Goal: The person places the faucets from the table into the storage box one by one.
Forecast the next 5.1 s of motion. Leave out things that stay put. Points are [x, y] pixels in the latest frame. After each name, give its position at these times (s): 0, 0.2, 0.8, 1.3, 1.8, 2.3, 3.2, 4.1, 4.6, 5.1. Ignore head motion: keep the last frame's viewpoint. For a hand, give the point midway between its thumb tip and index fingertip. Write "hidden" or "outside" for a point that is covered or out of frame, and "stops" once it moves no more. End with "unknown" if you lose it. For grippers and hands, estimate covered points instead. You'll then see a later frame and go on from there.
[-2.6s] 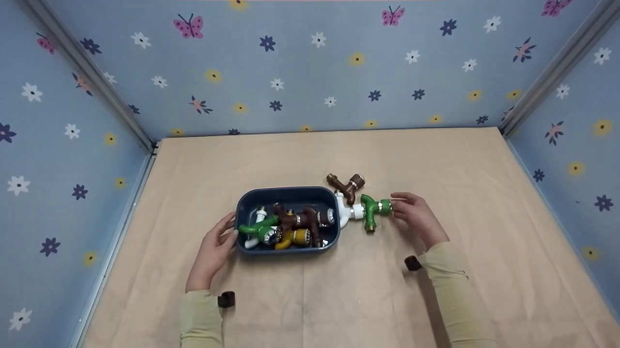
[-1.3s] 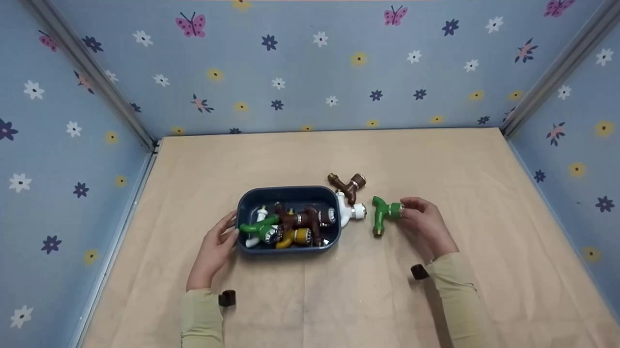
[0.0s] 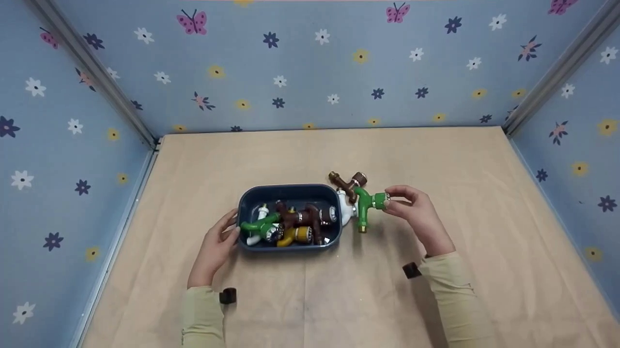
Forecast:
green faucet: [367, 203] [356, 204] [317, 209] [298, 213] [300, 216] [301, 219] stops
right hand: [378, 193] [367, 194] [327, 198] [307, 204] [304, 207] [307, 207] [344, 195] [371, 196] [363, 197] [356, 201]

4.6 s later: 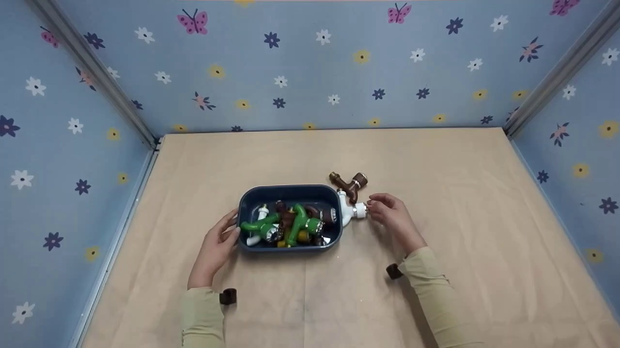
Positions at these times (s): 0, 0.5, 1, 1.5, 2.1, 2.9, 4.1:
white faucet: [350, 210] [349, 211] [350, 211] [355, 221] [366, 217] [314, 216] [294, 211]
right hand: [363, 197] [356, 201] [357, 202] [363, 210] [376, 208] [326, 203] [301, 200]

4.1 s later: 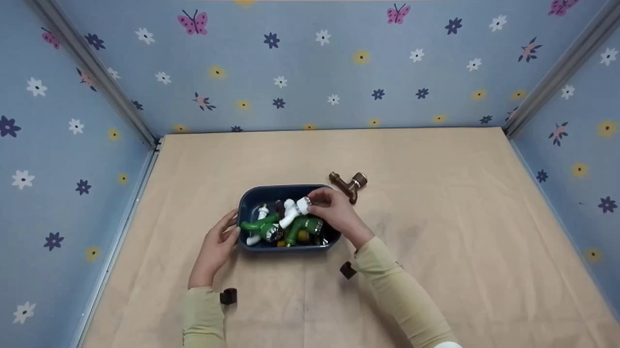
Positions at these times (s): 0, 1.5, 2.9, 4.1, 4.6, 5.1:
brown faucet: [350, 187] [350, 187] [350, 186] [348, 200] [356, 205] [358, 202]
right hand: [301, 200] [354, 181] [353, 174] [352, 192] [363, 197] [366, 194]

